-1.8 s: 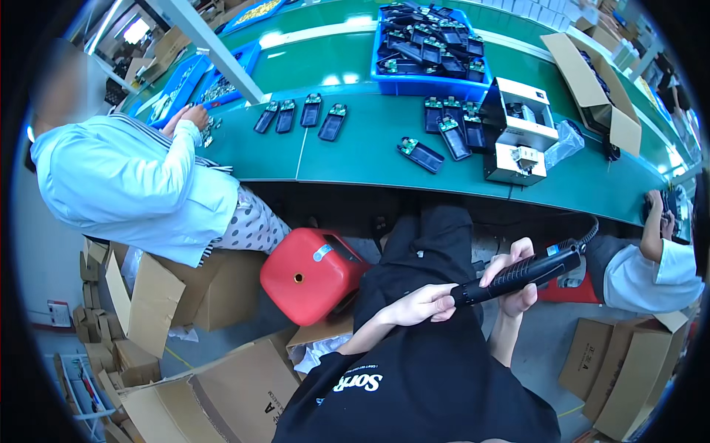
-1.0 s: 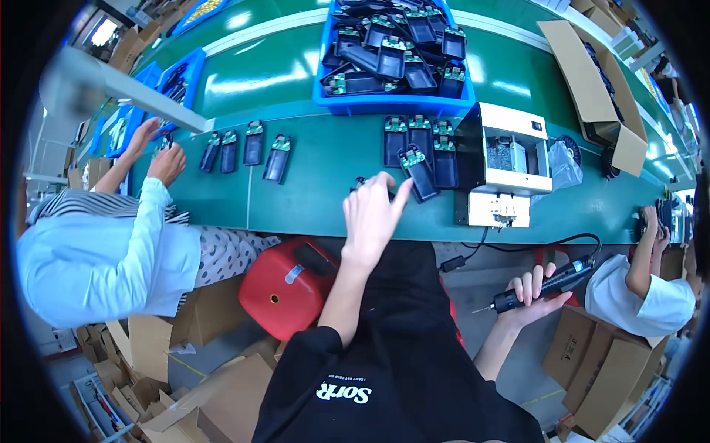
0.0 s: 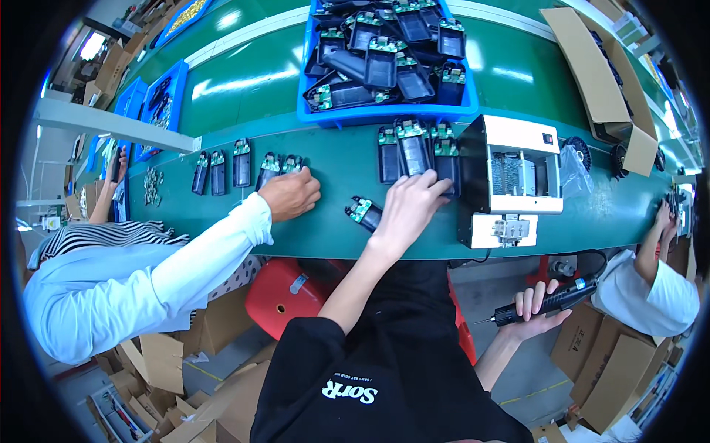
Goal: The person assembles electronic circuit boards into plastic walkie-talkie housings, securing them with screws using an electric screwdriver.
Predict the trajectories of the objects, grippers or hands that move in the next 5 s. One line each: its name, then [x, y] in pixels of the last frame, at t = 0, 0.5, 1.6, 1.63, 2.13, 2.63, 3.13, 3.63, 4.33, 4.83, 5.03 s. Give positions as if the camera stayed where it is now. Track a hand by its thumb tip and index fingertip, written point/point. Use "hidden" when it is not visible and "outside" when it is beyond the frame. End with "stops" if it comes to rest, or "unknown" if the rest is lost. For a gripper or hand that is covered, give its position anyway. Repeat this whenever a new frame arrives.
black electric screwdriver: [544, 302] [550, 301] [554, 297] [555, 297] [552, 300] [552, 290] [571, 303] [591, 278] [563, 289] [514, 281] [505, 279]
black housing with green circuit board: [367, 215] [367, 215] [405, 184] [404, 181] [390, 156] stops
black housing with green circuit board: [292, 166] [292, 166] [292, 166] [292, 166] [292, 166] [282, 189] [334, 208] [438, 254] [436, 259] stops
left hand: [446, 201]/[444, 185] [389, 210]/[379, 194] [401, 171]/[404, 149] [397, 168]/[399, 146] [389, 147]/[375, 126] [282, 179]/[281, 160] [340, 193]/[336, 177] [440, 242]/[445, 227] [439, 247]/[440, 234] stops
right hand: [572, 310]/[553, 289] [576, 314]/[557, 289] [568, 320]/[548, 282] [568, 320]/[548, 282] [565, 319]/[544, 286] [568, 308]/[548, 275] [588, 328]/[570, 282] [597, 311]/[589, 240] [565, 322]/[559, 256] [499, 328]/[504, 251] [488, 324]/[494, 248]

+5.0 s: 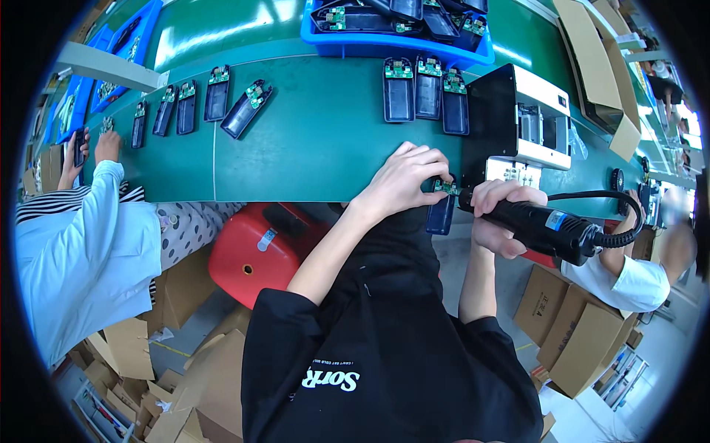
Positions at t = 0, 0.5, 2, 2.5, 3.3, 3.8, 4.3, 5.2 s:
black electric screwdriver: [530, 223] [528, 221] [532, 233] [532, 243] [593, 255] [591, 230] [579, 242] [531, 235]
black housing with green circuit board: [246, 109] [246, 109] [246, 109] [246, 109] [294, 135] [394, 165] [401, 171] [401, 169]
black housing with green circuit board: [442, 206] [441, 206] [438, 196] [459, 109] stops
left hand: [440, 196]/[443, 182] [443, 194]/[445, 180] [441, 184]/[445, 170] [454, 93]/[456, 73] [286, 124]/[293, 99] [386, 159]/[388, 134] [399, 164]/[394, 142] [402, 158]/[395, 140]
right hand: [518, 268]/[515, 193] [517, 261]/[513, 190] [525, 271]/[516, 206] [529, 271]/[516, 218] [598, 289]/[587, 229] [589, 261]/[580, 198] [583, 274]/[570, 214] [525, 266]/[509, 213]

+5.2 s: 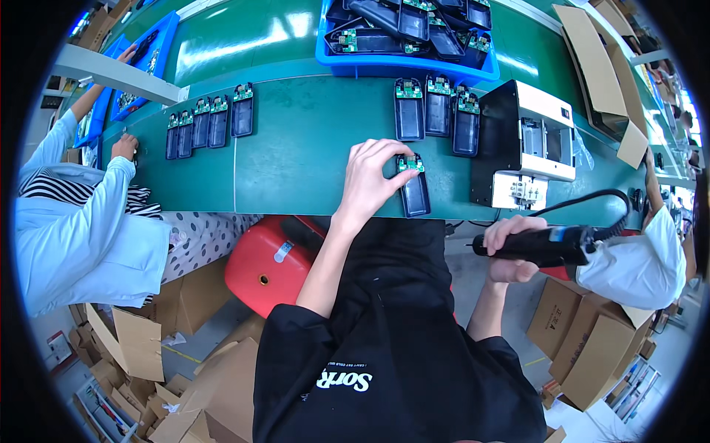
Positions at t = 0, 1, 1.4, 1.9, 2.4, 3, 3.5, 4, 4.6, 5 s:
black electric screwdriver: [537, 246] [454, 222] [453, 224] [457, 225] [440, 197] [532, 233] [510, 227] [511, 224] [508, 230] [505, 233]
black housing with green circuit board: [413, 185] [415, 185] [416, 188] [413, 190] [411, 189] [428, 213] stops
left hand: [414, 175]/[407, 158] [417, 174]/[409, 161] [419, 179]/[411, 164] [416, 180]/[409, 164] [414, 180]/[409, 163] [430, 205]/[425, 189] stops
right hand: [531, 276]/[517, 226] [425, 235]/[441, 204] [424, 238]/[440, 207] [425, 238]/[440, 208] [418, 216]/[435, 196] [520, 287]/[511, 201] [496, 275]/[494, 195] [496, 273]/[495, 193] unknown

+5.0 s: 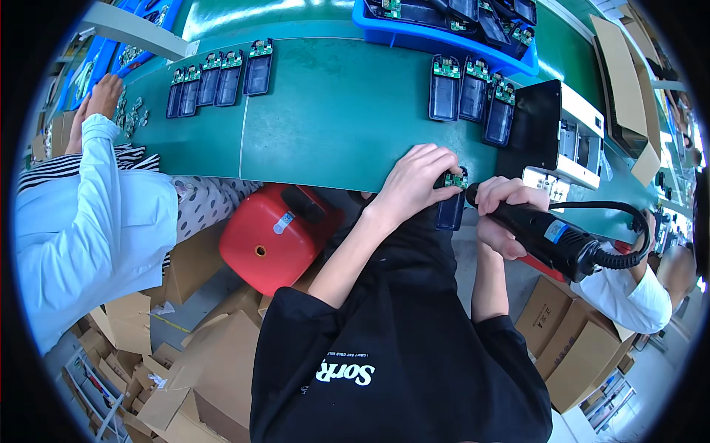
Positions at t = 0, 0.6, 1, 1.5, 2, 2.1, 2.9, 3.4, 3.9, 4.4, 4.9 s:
black electric screwdriver: [535, 230] [532, 222] [551, 241] [544, 233] [600, 268] [608, 272] [610, 248] [558, 224] [542, 216] [539, 218] [530, 221]
black housing with green circuit board: [451, 199] [452, 198] [416, 149] [417, 78] stops
black housing with green circuit board: hidden [304, 50] [304, 50] [304, 50] [327, 105] [340, 113] [433, 181] [455, 202] stops
left hand: [454, 190]/[453, 172] [450, 188]/[452, 170] [413, 136]/[411, 118] [373, 59]/[382, 46] [312, 92]/[326, 67] [321, 102]/[332, 77] [417, 168]/[419, 151] [448, 189]/[453, 174] stops
right hand: [514, 272]/[515, 194] [508, 259]/[503, 186] [531, 272]/[528, 205] [538, 259]/[525, 212] [599, 300]/[593, 240] [608, 302]/[603, 241] [610, 269]/[603, 215] [541, 277]/[538, 192] [524, 261]/[517, 183] [521, 262]/[513, 185] [491, 247]/[494, 185]

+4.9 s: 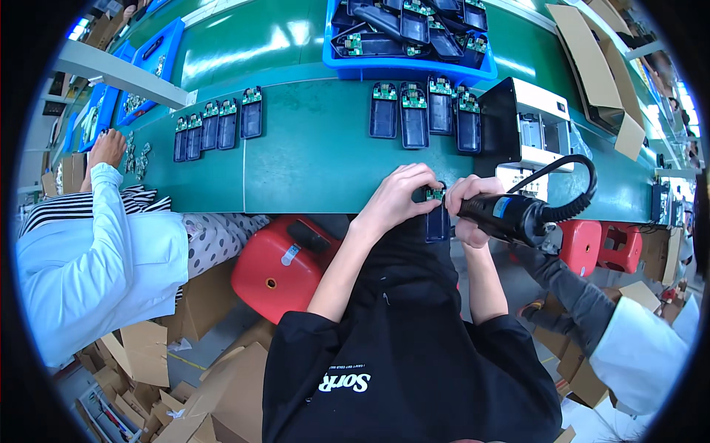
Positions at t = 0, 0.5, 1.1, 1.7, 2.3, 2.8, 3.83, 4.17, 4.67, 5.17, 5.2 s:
black electric screwdriver: [505, 216] [516, 217] [529, 231] [531, 233] [543, 241] [566, 245] [596, 224] [581, 235] [531, 215] [519, 209] [519, 209]
black housing with green circuit board: [436, 213] [430, 209] [397, 113] stops
black housing with green circuit board: hidden hidden hidden [281, 109] [282, 123] [283, 132] [388, 187] [428, 210] [440, 212] stops
left hand: [434, 203]/[433, 188] [426, 200]/[426, 184] [400, 97]/[399, 79] [351, 130]/[353, 125] [294, 119]/[296, 107] [275, 119]/[279, 101] [382, 174]/[385, 155] [427, 199]/[430, 183] [439, 202]/[441, 187] stops
right hand: [468, 245]/[467, 190] [500, 244]/[487, 195] [530, 261]/[509, 216] [534, 258]/[512, 220] [547, 264]/[527, 228] [572, 272]/[548, 228] [592, 244]/[579, 197] [584, 268]/[566, 208] [522, 254]/[502, 190] [505, 247]/[489, 187] [504, 247]/[488, 187]

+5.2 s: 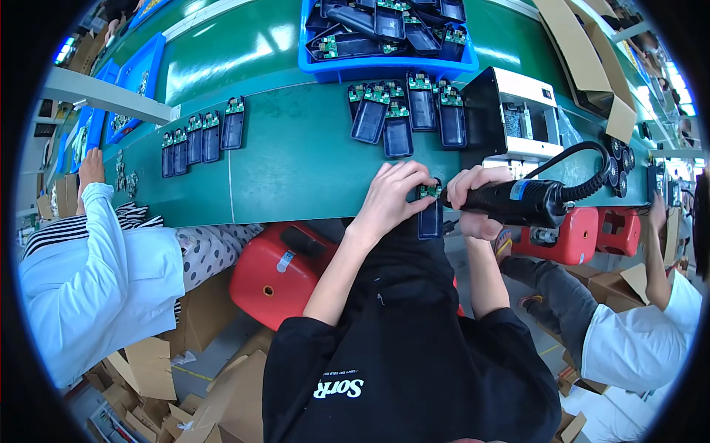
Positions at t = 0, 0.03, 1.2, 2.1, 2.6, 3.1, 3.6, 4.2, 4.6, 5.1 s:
black electric screwdriver: [507, 202] [507, 201] [545, 227] [542, 224] [546, 220] [575, 229] [594, 218] [581, 215] [526, 208] hidden
black housing with green circuit board: [430, 209] [430, 209] [423, 172] [399, 132] stops
black housing with green circuit board: hidden hidden hidden [243, 126] [243, 126] [267, 148] [361, 179] [417, 204] [435, 212] [429, 214]
left hand: [427, 199]/[428, 184] [427, 199]/[429, 183] [421, 160]/[422, 140] [399, 128]/[402, 110] [319, 145]/[325, 134] [267, 138]/[275, 116] [344, 169]/[343, 147] [406, 195]/[405, 176] [429, 203]/[430, 185] [428, 207]/[430, 189]
right hand: [494, 242]/[475, 181] [493, 242]/[474, 181] [537, 259]/[513, 204] [550, 248]/[523, 207] [556, 241]/[528, 204] [581, 252]/[557, 212] [599, 242]/[580, 188] [592, 239]/[565, 190] [522, 246]/[498, 187] unknown

